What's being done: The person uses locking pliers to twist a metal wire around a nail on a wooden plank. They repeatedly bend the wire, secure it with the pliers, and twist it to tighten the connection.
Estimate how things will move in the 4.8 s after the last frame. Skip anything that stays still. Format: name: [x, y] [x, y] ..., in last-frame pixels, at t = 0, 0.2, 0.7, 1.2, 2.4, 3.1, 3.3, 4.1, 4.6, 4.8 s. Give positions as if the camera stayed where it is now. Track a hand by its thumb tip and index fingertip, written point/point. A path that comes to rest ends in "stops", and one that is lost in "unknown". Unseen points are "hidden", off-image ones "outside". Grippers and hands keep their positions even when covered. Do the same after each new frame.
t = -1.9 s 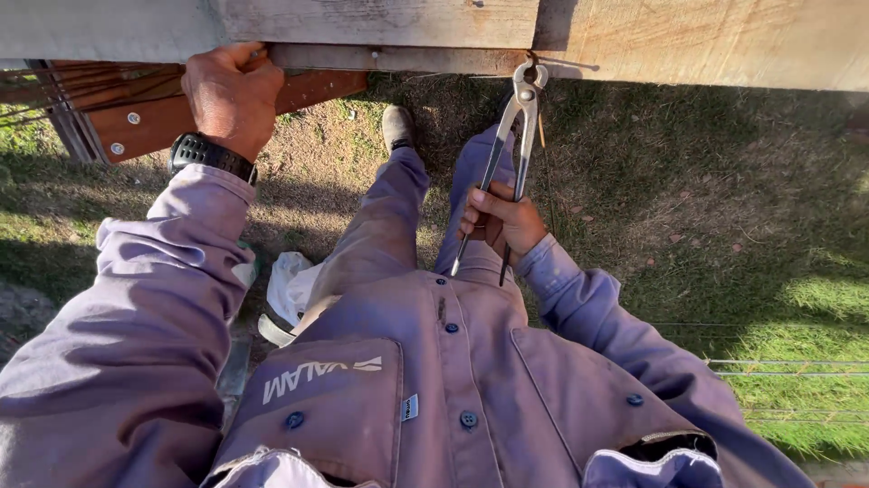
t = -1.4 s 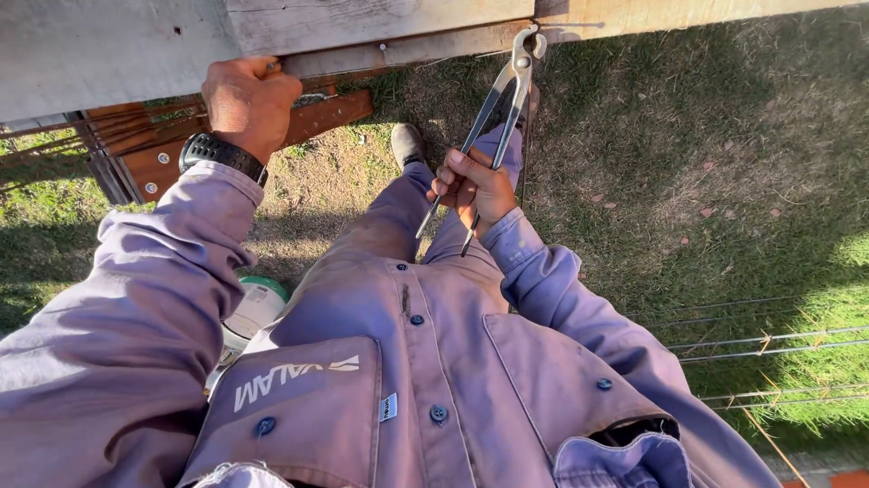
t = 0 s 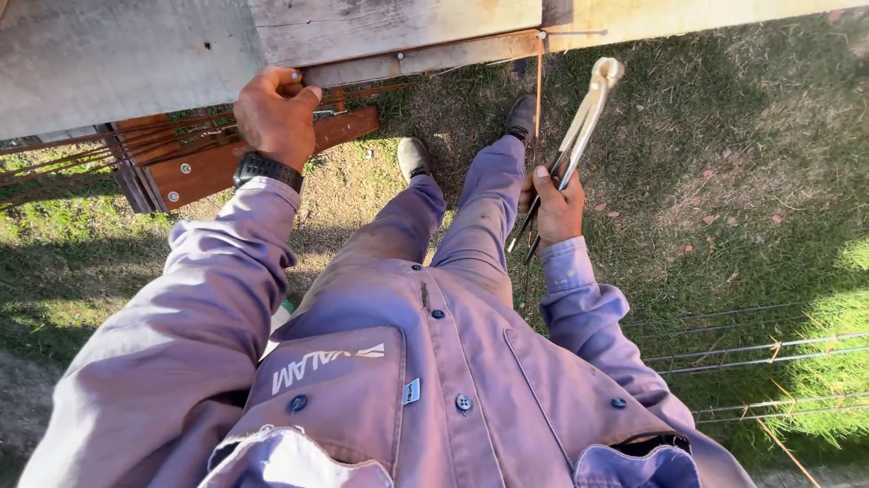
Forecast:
long steel pincer pliers: [578, 133] [599, 136] [621, 119] [615, 14] outside [670, 46] [646, 77] [619, 79] [593, 113] [561, 122]
rusty bent metal wire: [539, 37] [542, 35] [563, 16] [432, 24] [463, 50] [463, 44] [469, 45] [466, 53] [470, 50] [478, 42]
left hand: [314, 88]/[299, 78] [310, 85]/[298, 81] [302, 82]/[284, 76] [422, 207]/[427, 206] [395, 104]/[425, 113] [398, 64]/[423, 81] [399, 63]/[421, 81] [400, 65]/[421, 83] [403, 59]/[427, 79] [404, 58]/[425, 80]
right hand: [538, 169]/[542, 174] [546, 173]/[552, 179] [557, 156]/[561, 167] [587, 53]/[602, 50] [589, 27]/[610, 14] [698, 96]/[692, 122] [703, 117]/[668, 120] [679, 91]/[671, 131] [623, 189]/[618, 187] [552, 209]/[551, 207]

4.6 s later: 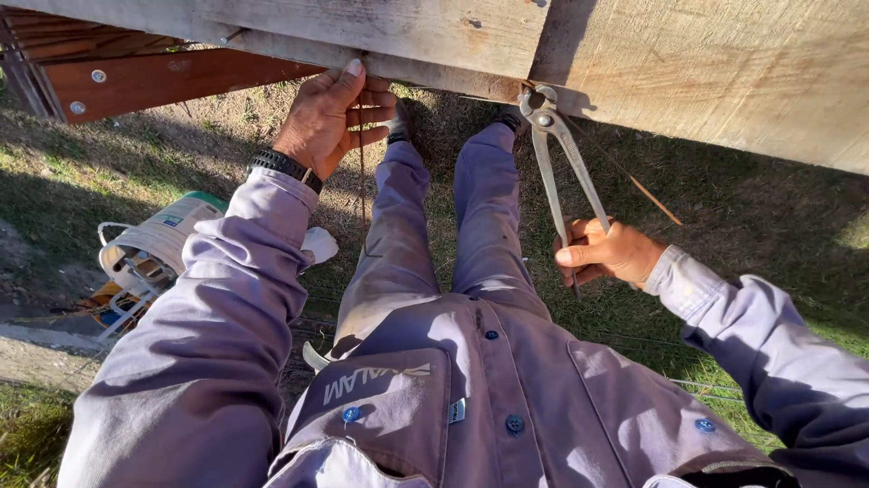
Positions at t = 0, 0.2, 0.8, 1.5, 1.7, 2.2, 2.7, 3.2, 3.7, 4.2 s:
long steel pincer pliers: [562, 169] [525, 172] [467, 162] [459, 163] [458, 173] [529, 207] [586, 226] [595, 78] [637, 34] [637, 33]
rusty bent metal wire: [448, 66] [457, 64] [447, 62] [437, 67] [434, 67] [447, 66] [390, 83] [289, 196] [248, 38] [248, 37]
left hand: [360, 62]/[387, 87] [359, 63]/[385, 89] [358, 61]/[381, 98] [358, 67]/[380, 101] [358, 65]/[377, 102] [356, 62]/[374, 102] [316, 150]/[324, 129] [177, 135]/[228, 167] [256, 144]/[294, 173] [218, 99]/[293, 147]
right hand: [560, 260]/[558, 252] [485, 258]/[486, 253] [393, 214]/[396, 211] [374, 201]/[377, 199] [399, 221]/[386, 198] [471, 245]/[478, 242] [487, 260]/[493, 265] [566, 146]/[584, 152] [608, 77]/[646, 85] [600, 77]/[635, 83]

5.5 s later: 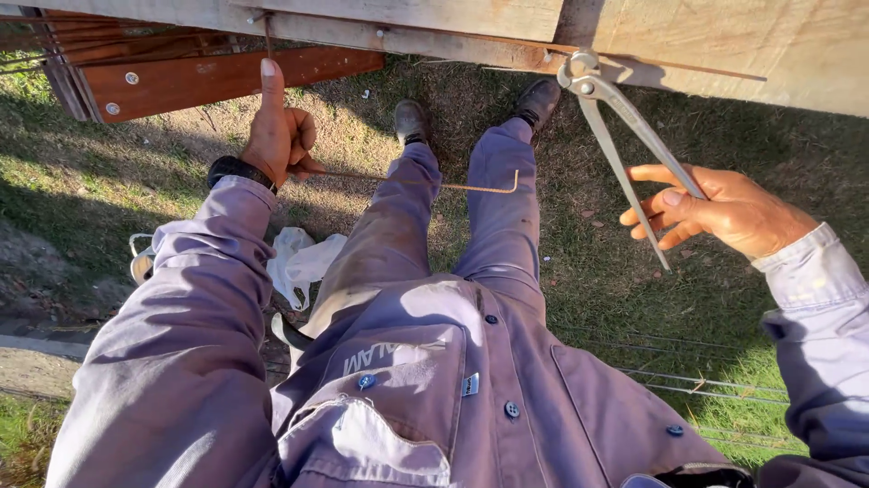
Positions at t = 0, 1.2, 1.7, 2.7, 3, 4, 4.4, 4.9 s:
long steel pincer pliers: [625, 142] [626, 129] [596, 140] [495, 146] [490, 140] [543, 186] [577, 137] [576, 153]
rusty bent metal wire: [380, 26] [379, 47] [386, 36] [380, 24] [378, 22] [378, 19] [382, 34] [384, 32]
right hand: [658, 201]/[628, 176] [676, 165]/[650, 196] [604, 225]/[613, 225] [426, 198]/[427, 202] [412, 185]/[413, 187] [496, 254]/[492, 246] [520, 198]/[529, 203] [510, 213]/[525, 208]

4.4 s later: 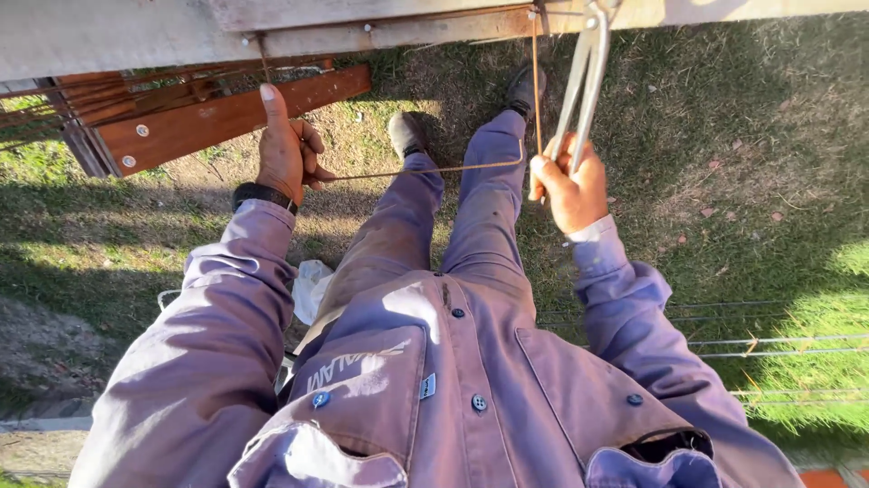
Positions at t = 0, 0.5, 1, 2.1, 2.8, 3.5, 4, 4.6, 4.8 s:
long steel pincer pliers: [581, 84] [584, 95] outside outside outside [658, 38] [629, 58] [578, 105] [523, 103]
rusty bent metal wire: [373, 22] [376, 15] [387, 180] [431, 6] [440, 4] [443, 14] [437, 20] [441, 15] [445, 4]
left hand: [266, 93]/[326, 148] [272, 86]/[316, 137] [190, 75]/[182, 91] [359, 36]/[376, 91] [359, 39]/[377, 93] [359, 34]/[384, 55] [356, 39]/[378, 60] [361, 35]/[385, 58] [365, 28]/[392, 56]
right hand: [536, 158]/[546, 162] [530, 170]/[543, 164] [583, 159]/[616, 146] [572, 30]/[588, 4] outside [691, 92]/[665, 77] [681, 88]/[641, 99] [573, 195]/[573, 193] [485, 192]/[486, 194]

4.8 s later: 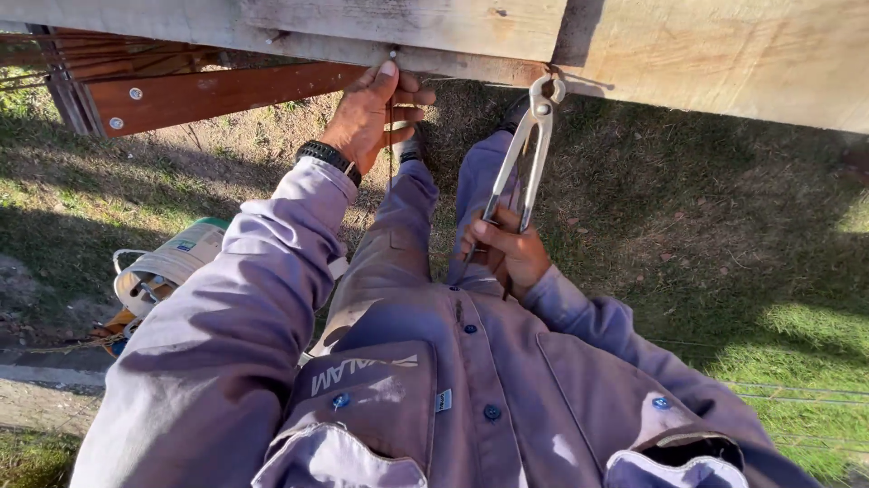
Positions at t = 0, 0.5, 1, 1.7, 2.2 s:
long steel pincer pliers: [523, 160] [474, 151] [571, 210] [674, 139] [864, 46]
rusty bent metal wire: [468, 56] [469, 51] [486, 37] outside [656, 19]
left hand: [391, 62]/[411, 89] [388, 59]/[415, 97] [413, 231]/[415, 223] [427, 221]/[427, 216] [534, 200]/[529, 186]
right hand: [475, 227]/[475, 227] [417, 164]/[415, 162] [548, 245]/[545, 234] [626, 197]/[634, 174] [686, 194]/[646, 190]

